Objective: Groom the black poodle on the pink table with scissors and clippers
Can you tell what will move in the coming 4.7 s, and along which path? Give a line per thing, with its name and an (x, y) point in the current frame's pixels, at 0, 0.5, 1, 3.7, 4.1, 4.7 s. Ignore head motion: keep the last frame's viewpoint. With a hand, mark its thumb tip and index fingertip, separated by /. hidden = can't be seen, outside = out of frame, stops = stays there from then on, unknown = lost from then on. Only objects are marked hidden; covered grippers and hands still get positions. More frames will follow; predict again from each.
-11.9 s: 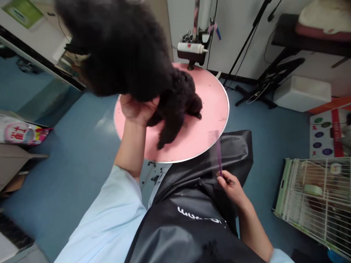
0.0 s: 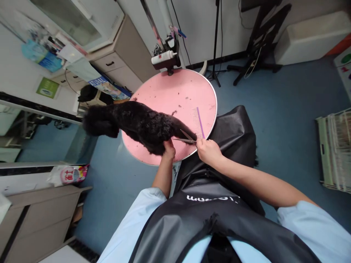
black poodle: (140, 124) (133, 123) (127, 122) (125, 104) (130, 100) (142, 92)
purple comb: (199, 123) (199, 123) (199, 123) (196, 110) (143, 97) (166, 94)
silver grooming scissors: (191, 141) (192, 139) (192, 133) (211, 133) (161, 110) (172, 106)
left hand: (162, 139)/(168, 127) (161, 140)/(167, 126) (157, 142)/(161, 128) (141, 110)/(144, 109) (118, 107)/(121, 105) (136, 93)/(135, 93)
right hand: (202, 147)/(200, 145) (202, 146)/(200, 143) (202, 140)/(200, 137) (192, 134)/(195, 134) (147, 117)/(151, 117) (156, 110)/(160, 110)

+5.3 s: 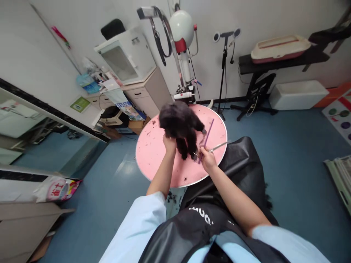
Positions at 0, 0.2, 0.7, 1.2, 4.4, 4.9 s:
black poodle: (182, 126) (182, 127) (180, 119) hidden (170, 122) (173, 127)
purple comb: (206, 139) (212, 147) (196, 136) (180, 147) (202, 154) (202, 154)
silver grooming scissors: (215, 148) (222, 155) (202, 158) (194, 172) (196, 170) (200, 170)
left hand: (176, 133)/(175, 131) (180, 135)/(181, 135) (181, 124)/(183, 124) unknown
right hand: (200, 148)/(201, 149) (207, 156)/(208, 158) (199, 153)/(196, 150) (189, 158)/(183, 152) (195, 180)/(201, 184) (193, 173)/(196, 180)

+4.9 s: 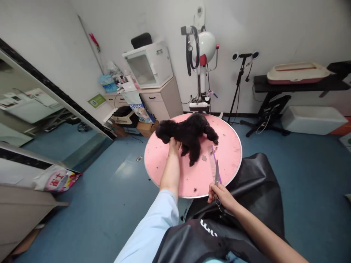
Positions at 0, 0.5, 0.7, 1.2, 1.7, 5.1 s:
black poodle: (191, 134) (193, 139) (193, 139) (199, 135) (201, 132) (192, 143)
silver grooming scissors: (217, 183) (218, 184) (215, 185) (206, 166) (203, 157) hidden
right hand: (209, 185)/(211, 193) (209, 181)/(209, 187) (206, 191)/(208, 187) (192, 175)/(197, 168) (201, 165)/(199, 158) unknown

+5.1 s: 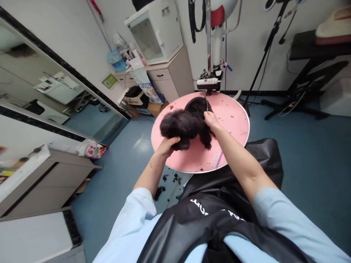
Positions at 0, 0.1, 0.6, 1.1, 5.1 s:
black poodle: (188, 123) (191, 120) (199, 125) (199, 128) (202, 132)
silver grooming scissors: hidden (212, 117) (199, 167) (220, 166) (199, 169)
left hand: (181, 139)/(179, 128) (187, 130)/(185, 124) (189, 144)/(187, 134) (191, 148)/(192, 144) (183, 132)/(192, 133)

